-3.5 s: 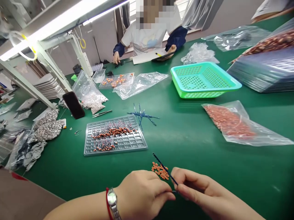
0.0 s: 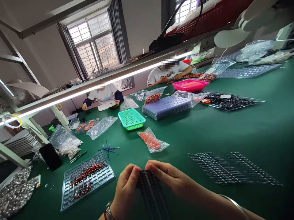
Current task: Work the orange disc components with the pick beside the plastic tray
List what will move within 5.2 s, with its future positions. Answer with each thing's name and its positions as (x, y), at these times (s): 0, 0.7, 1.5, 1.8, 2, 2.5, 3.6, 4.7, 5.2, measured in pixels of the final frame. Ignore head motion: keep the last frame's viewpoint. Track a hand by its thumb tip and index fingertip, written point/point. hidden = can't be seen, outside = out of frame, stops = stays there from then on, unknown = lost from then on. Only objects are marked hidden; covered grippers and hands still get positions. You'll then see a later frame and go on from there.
strip of wired circuit boards: (146, 196) (144, 197) (142, 192) (138, 188) (140, 191) (137, 181) (134, 174) (131, 165) (132, 165)
strip of wired circuit boards: (157, 194) (155, 196) (152, 192) (146, 188) (149, 191) (145, 180) (143, 173) (147, 163) (142, 163)
left hand: (138, 168)/(141, 179) (138, 171)/(140, 182) (135, 170)/(136, 180) (135, 171)/(136, 177) (135, 172)/(138, 177) (134, 170)/(137, 177) (133, 168)/(137, 174) (134, 165)/(136, 171) (135, 166)/(137, 171)
right hand: (147, 165)/(154, 179) (145, 168)/(150, 184) (142, 161)/(150, 174) (143, 168)/(141, 179) (145, 171)/(136, 177) (142, 163)/(135, 173) (143, 174)/(135, 176) (144, 168)/(148, 175) (145, 174)/(149, 179)

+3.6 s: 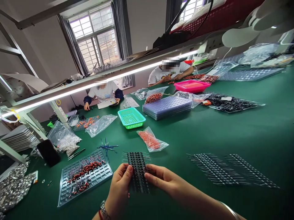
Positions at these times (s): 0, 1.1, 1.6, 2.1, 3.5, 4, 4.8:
strip of wired circuit boards: (134, 172) (130, 163) (131, 163) (132, 163) (124, 162) stops
strip of wired circuit boards: (143, 172) (146, 162) (143, 165) stops
small wired component: hidden hidden hidden hidden (142, 182) (140, 182) (143, 189)
left hand: (133, 167)/(136, 173) (133, 163)/(135, 169) (134, 164)/(135, 169) (133, 164)/(136, 167) (142, 178)/(143, 189) (139, 179)/(142, 190) (142, 187)/(145, 195)
right hand: (143, 172)/(134, 174) (143, 167)/(147, 174) (145, 173)/(148, 178) (142, 172)/(146, 180) (146, 174)/(150, 186) (143, 174)/(145, 185) (150, 183)/(149, 184)

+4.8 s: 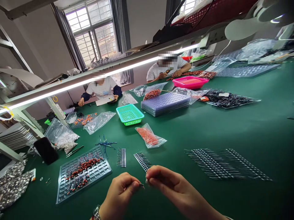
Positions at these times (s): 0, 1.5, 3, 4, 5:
small wired component: (147, 181) (120, 190) (131, 183) stops
small wired component: (142, 185) (139, 209) stops
left hand: (141, 183)/(143, 190) (117, 187)/(121, 200) (134, 219)/outside outside outside
right hand: (149, 180)/(147, 180) (121, 188)/(121, 193) (131, 181)/(134, 188) (132, 182)/(135, 190) (132, 184)/(134, 192)

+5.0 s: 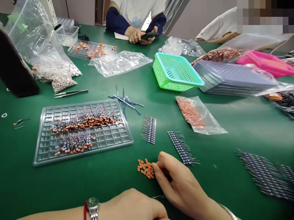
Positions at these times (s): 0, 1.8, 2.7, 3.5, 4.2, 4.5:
small wired component: (159, 197) (161, 195) (173, 201) (177, 214) (155, 161) (153, 162)
left hand: outside outside outside (187, 215)/(160, 217) (161, 216)/outside (161, 217)/outside
right hand: (156, 163)/(162, 177) (170, 195)/(167, 201) (173, 202)/(164, 196) outside/(172, 217) (156, 158)/(159, 167) (156, 159)/(156, 166)

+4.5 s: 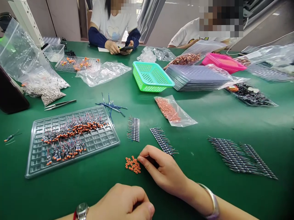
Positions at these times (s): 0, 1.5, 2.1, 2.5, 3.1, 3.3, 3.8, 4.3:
small wired component: (139, 159) (136, 162) (142, 162) (147, 183) (149, 185) (149, 185) (133, 156) (80, 134)
left hand: (147, 208)/outside (151, 207)/outside (145, 193)/(145, 207) (145, 180)/(144, 188) (148, 181)/(140, 187) (149, 182)/(140, 188) (150, 193)/(145, 203) (149, 208)/(143, 217)
right hand: (141, 156)/(141, 163) (139, 160)/(144, 171) (144, 160)/(149, 171) (154, 185)/(148, 188) (156, 188)/(151, 189) (156, 187)/(151, 189) (131, 154)/(132, 161) (85, 147)/(86, 143)

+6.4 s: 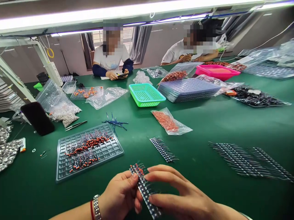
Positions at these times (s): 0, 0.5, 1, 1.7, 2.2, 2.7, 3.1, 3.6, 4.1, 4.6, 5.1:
strip of wired circuit boards: (145, 191) (153, 169) (160, 176) stops
right hand: (161, 202)/(149, 207) (142, 155)/(148, 162) (144, 158)/(149, 164) (147, 167)/(154, 174) (146, 167)/(152, 175) (147, 165)/(154, 173) (147, 166)/(153, 174) (146, 166)/(154, 173) (147, 167)/(155, 174) (147, 168)/(155, 175) (147, 170)/(157, 179)

